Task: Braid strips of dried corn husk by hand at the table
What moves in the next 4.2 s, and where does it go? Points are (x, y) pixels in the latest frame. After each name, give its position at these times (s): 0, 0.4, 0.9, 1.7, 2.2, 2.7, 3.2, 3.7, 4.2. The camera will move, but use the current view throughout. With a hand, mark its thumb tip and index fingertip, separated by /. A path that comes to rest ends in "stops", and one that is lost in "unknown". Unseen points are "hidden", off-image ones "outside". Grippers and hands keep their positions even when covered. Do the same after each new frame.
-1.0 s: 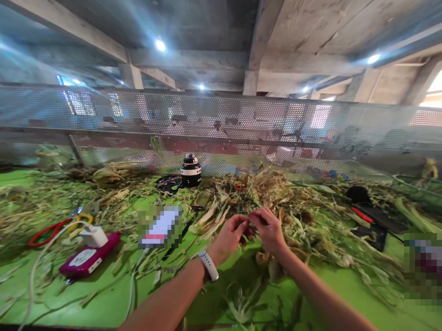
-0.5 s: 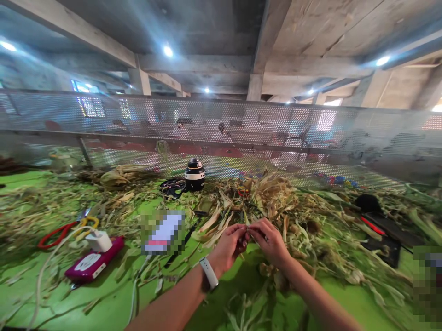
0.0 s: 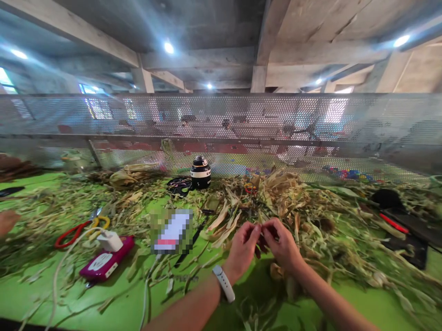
left hand: (262, 227)/(260, 236) (260, 226)/(257, 234) (258, 225)/(254, 229) (264, 229)/(259, 232) (261, 228)/(257, 233) (264, 231)/(259, 235) (263, 232)/(260, 235) (265, 233)/(260, 238) (263, 229)/(261, 231)
right hand: (262, 229)/(263, 233) (261, 229)/(262, 231) (260, 230)/(257, 228) (262, 227)/(265, 224) (263, 226)/(265, 230) (263, 226)/(265, 230) (264, 227)/(265, 231) (262, 227)/(263, 230) (264, 226)/(262, 221)

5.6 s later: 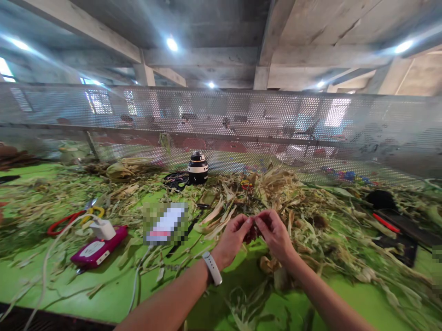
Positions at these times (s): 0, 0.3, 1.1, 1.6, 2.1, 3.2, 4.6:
small braid of dried corn husk strips: (253, 221) (253, 221) (252, 223) (258, 224) (254, 223) (230, 208) (254, 221)
left hand: (254, 219)/(250, 229) (255, 220)/(251, 226) (253, 218)/(250, 227) (257, 222)/(256, 229) (257, 222)/(253, 230) (233, 200)/(230, 204) (255, 225)/(252, 226)
right hand: (257, 219)/(258, 221) (256, 220)/(257, 221) (254, 224)/(253, 224) (256, 220)/(258, 224) (256, 221)/(257, 223) (267, 212)/(264, 210) (258, 222)/(259, 225)

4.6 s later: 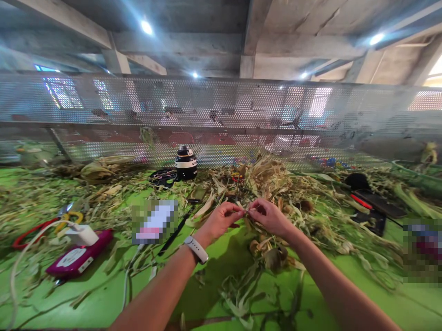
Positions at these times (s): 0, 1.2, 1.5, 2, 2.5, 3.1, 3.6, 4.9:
left hand: (246, 215)/(244, 216) (245, 211)/(244, 212) (245, 210)/(244, 211) (246, 212)/(244, 215) (243, 210)/(241, 214) (246, 212)/(243, 215) (250, 217)/(245, 219) (245, 211)/(239, 209)
right hand: (249, 212)/(251, 214) (249, 208)/(251, 209) (249, 207)/(252, 209) (249, 208)/(251, 211) (247, 210)/(247, 205) (249, 204)/(250, 206) (248, 209)/(249, 214) (249, 207)/(246, 206)

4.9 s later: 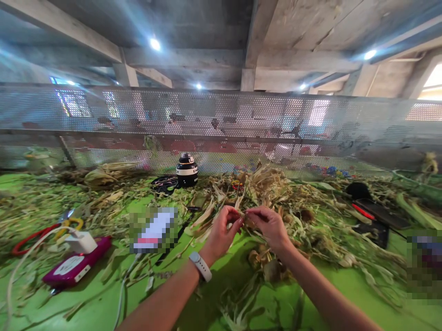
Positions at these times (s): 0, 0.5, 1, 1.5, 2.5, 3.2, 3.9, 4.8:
left hand: (244, 219)/(238, 216) (245, 217)/(241, 221) (245, 219)/(242, 227) (244, 221)/(243, 227) (244, 221)/(240, 232) (246, 219)/(249, 225) (246, 220)/(247, 223) (246, 218)/(243, 224)
right hand: (248, 215)/(245, 214) (250, 223)/(242, 216) (250, 213)/(248, 209) (247, 214)/(252, 228) (248, 218)/(248, 223) (250, 224)/(244, 226) (247, 228)/(244, 231) (243, 229)/(244, 233)

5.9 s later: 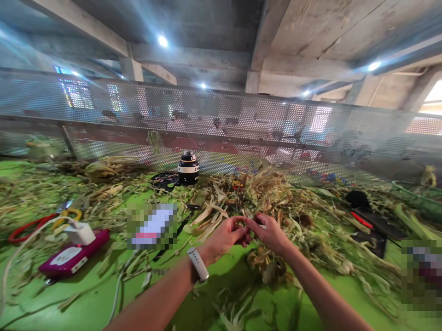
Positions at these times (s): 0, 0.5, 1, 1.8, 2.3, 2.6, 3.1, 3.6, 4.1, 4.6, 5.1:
small braid of dried corn husk strips: (245, 222) (246, 221) (245, 231) (243, 233) (247, 231) (249, 227) (244, 216) (220, 195) (212, 191) (213, 193) (220, 200)
left hand: (254, 228)/(252, 225) (253, 229)/(251, 239) (250, 233)/(247, 244) (245, 234)/(243, 243) (247, 229)/(245, 242) (251, 228)/(247, 237) (243, 217)/(244, 225) (225, 200)/(225, 206) (215, 195)/(216, 200) (215, 195)/(217, 202) (226, 203)/(225, 209)
right hand: (245, 221)/(256, 231) (246, 219)/(254, 231) (253, 228)/(248, 203) (246, 237)/(243, 235) (248, 234)/(246, 234) (251, 232)/(250, 228) (261, 214)/(257, 205) (257, 220)/(254, 224) (254, 212)/(251, 215) (237, 212)/(237, 213) (234, 205)/(240, 209)

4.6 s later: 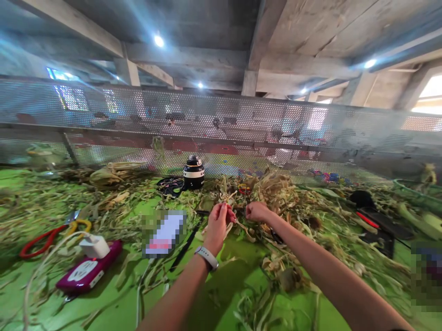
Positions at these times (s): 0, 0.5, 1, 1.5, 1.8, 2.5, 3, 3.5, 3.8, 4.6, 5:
small braid of dried corn husk strips: (225, 200) (232, 207) (240, 210) (225, 196) (224, 193) (205, 186) (234, 197) (241, 206) (240, 206) (239, 205) (244, 213)
left hand: (228, 203)/(229, 209) (238, 210)/(238, 216) (242, 215)/(241, 219) (222, 203)/(223, 202) (222, 203)/(222, 202) (205, 197)/(203, 192) (229, 204)/(230, 204) (239, 211)/(240, 211) (235, 210)/(235, 209) (236, 211)/(238, 211) (244, 215)/(244, 216)
right hand: (247, 217)/(247, 218) (247, 211)/(252, 215) (255, 223)/(255, 218) (298, 213)/(299, 210) (309, 218)/(306, 215) (334, 229)/(328, 226) (308, 216)/(306, 217) (245, 223)/(245, 225) (247, 232)/(243, 231) (257, 221)/(256, 211) (252, 220)/(247, 227)

